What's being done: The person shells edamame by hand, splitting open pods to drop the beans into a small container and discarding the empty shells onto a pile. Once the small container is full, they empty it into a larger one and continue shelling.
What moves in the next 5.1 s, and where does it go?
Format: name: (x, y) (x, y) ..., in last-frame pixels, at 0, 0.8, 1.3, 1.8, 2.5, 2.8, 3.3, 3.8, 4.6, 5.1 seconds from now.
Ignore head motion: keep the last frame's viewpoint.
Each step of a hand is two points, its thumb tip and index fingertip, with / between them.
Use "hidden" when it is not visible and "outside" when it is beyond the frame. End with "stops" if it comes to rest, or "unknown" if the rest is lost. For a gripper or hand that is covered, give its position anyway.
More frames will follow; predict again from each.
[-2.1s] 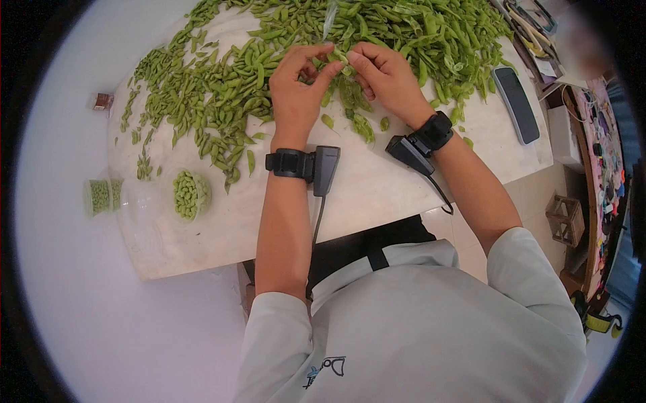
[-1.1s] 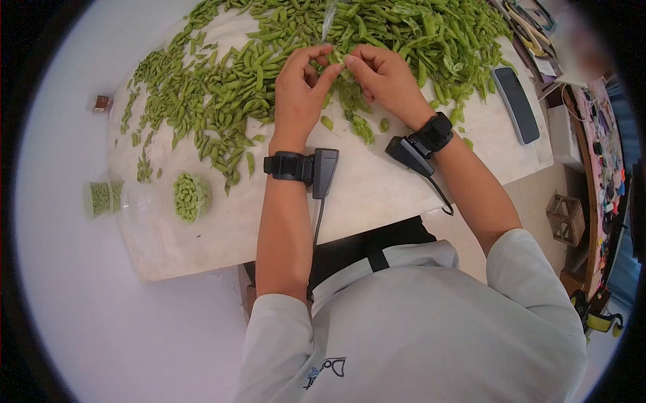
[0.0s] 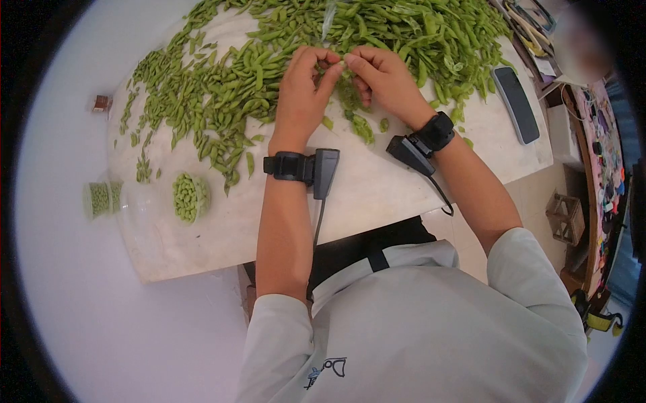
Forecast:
left hand: (338, 66)/(331, 60) (328, 65)/(322, 61) (328, 66)/(323, 58) (328, 69)/(322, 63) (327, 69)/(321, 63) (328, 70)/(324, 64) (303, 61)/(307, 57) (347, 74)/(333, 65) (338, 64)/(336, 71) (344, 63)/(341, 69)
right hand: (349, 58)/(355, 78) (344, 68)/(345, 78) (346, 68)/(339, 66) (346, 68)/(341, 69) (344, 71)/(340, 72) (345, 65)/(341, 68) (347, 62)/(344, 64) (353, 56)/(354, 65) (350, 59)/(359, 73) (350, 60)/(360, 73)

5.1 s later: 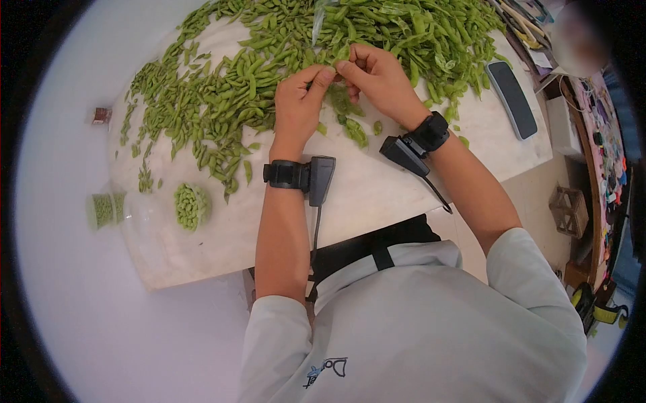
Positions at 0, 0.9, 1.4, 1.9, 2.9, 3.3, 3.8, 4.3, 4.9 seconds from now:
green edamame pod: (339, 59) (341, 57) (338, 55) (339, 58) (332, 80) hidden hidden hidden hidden
left hand: (332, 69)/(331, 75) (332, 71)/(332, 60) (332, 77)/(326, 62) (332, 75)/(322, 69) (249, 112)/(258, 127) (161, 204)/(165, 189) (195, 126)/(191, 112) (284, 37)/(277, 30) (319, 57)/(327, 47)
right hand: (338, 66)/(350, 77) (339, 65)/(349, 81) (340, 61)/(345, 76) (342, 60)/(349, 77) (338, 84)/(355, 99) (339, 65)/(324, 61) (337, 70)/(326, 67) (348, 59)/(338, 59) (344, 53)/(334, 64)

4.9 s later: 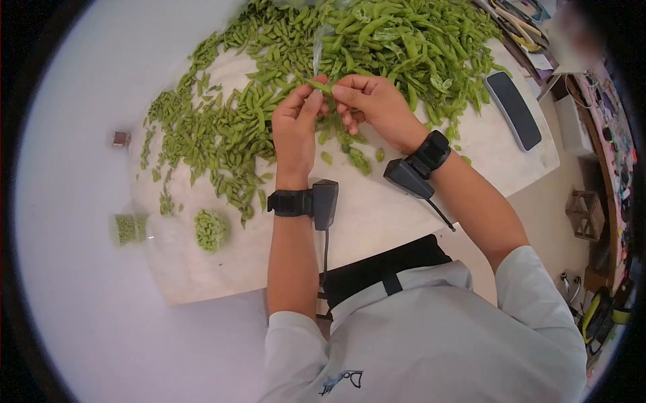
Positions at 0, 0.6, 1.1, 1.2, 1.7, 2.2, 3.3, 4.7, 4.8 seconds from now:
long green edamame pod: (322, 88) (320, 97) (319, 99) (320, 100) (322, 98) (321, 101) (316, 95) stops
left hand: (316, 93)/(323, 82) (316, 104)/(322, 95) (318, 107)/(323, 98) (318, 107)/(323, 98) (319, 107)/(325, 96) (315, 108)/(322, 99) (311, 99)/(316, 90) stops
right hand: (339, 88)/(332, 98) (334, 99)/(331, 106) (332, 101)/(331, 106) (333, 101)/(331, 107) (335, 102)/(331, 105) (333, 103)/(330, 110) (333, 93)/(332, 113) (334, 96)/(339, 119) (333, 98)/(337, 119)

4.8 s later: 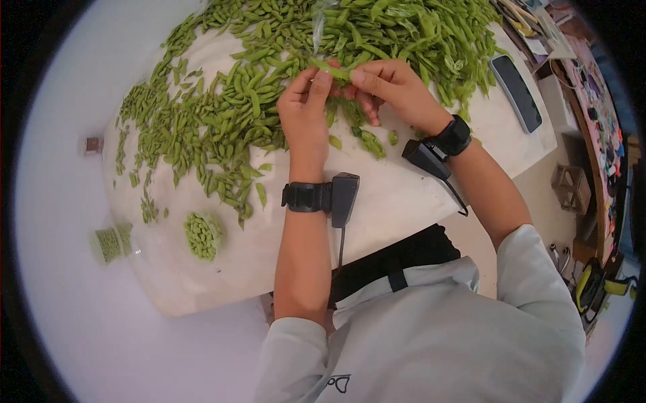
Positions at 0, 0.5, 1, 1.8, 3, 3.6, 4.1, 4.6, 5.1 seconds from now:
long green edamame pod: (334, 72) (346, 73) (351, 75) (346, 83) (347, 77) (351, 79) (350, 83) (348, 77) (346, 79)
left hand: (322, 74)/(330, 67) (339, 72)/(342, 76) (338, 77)/(340, 76) (334, 76)/(324, 63) (312, 86)/(313, 79) (345, 88)/(338, 81) (350, 92)/(341, 85) (179, 209)/(187, 200) (180, 249)/(179, 235)
right hand: (354, 76)/(355, 99) (355, 73)/(355, 89) (359, 65)/(368, 91) (358, 77)/(354, 82) (356, 72)/(355, 82) (357, 74)/(357, 79) (357, 71)/(355, 79) (353, 72)/(350, 79) (352, 78)/(349, 81)

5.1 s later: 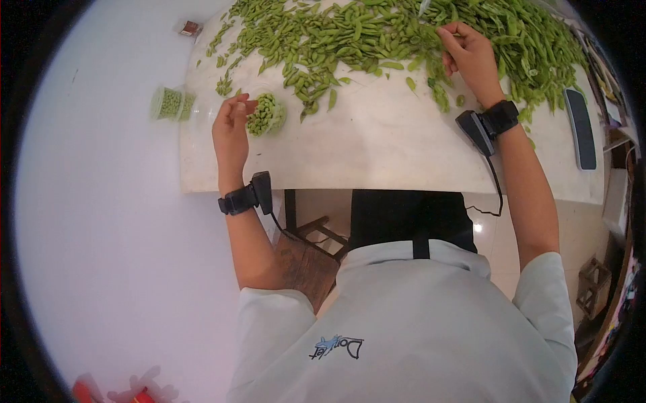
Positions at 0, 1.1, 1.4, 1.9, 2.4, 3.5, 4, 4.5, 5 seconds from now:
small green edamame pod: hidden hidden (441, 34) (432, 32) (429, 40) (433, 32) hidden hidden hidden
left hand: (242, 104)/(247, 97) (403, 31)/(403, 44) (437, 24)/(437, 27) (423, 30)/(422, 27) (423, 31)/(428, 38) (421, 23)/(429, 28) (287, 54)/(282, 49) (254, 119)/(251, 114) (275, 58)/(279, 63)
right hand: (440, 33)/(438, 37) (431, 36)/(427, 38) (450, 25)/(445, 26) (439, 30)/(437, 44) (434, 41)/(439, 51) (444, 25)/(444, 43) (452, 26)/(440, 21) (449, 45)/(429, 41) (444, 51)/(428, 50)

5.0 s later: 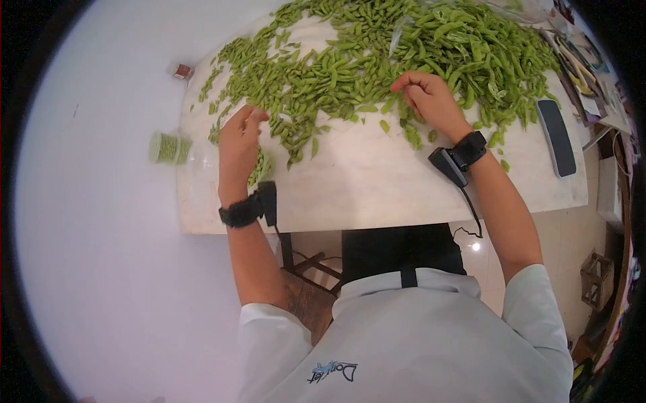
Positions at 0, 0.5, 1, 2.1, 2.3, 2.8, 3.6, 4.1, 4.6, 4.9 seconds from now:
left hand: (259, 115)/(263, 119) (336, 75)/(326, 68) (337, 64)/(336, 58) (391, 74)/(394, 67) (390, 76)/(392, 68) stops
right hand: (411, 91)/(396, 92) (412, 89)/(399, 91) (412, 91)/(400, 91) (406, 73)/(405, 84) stops

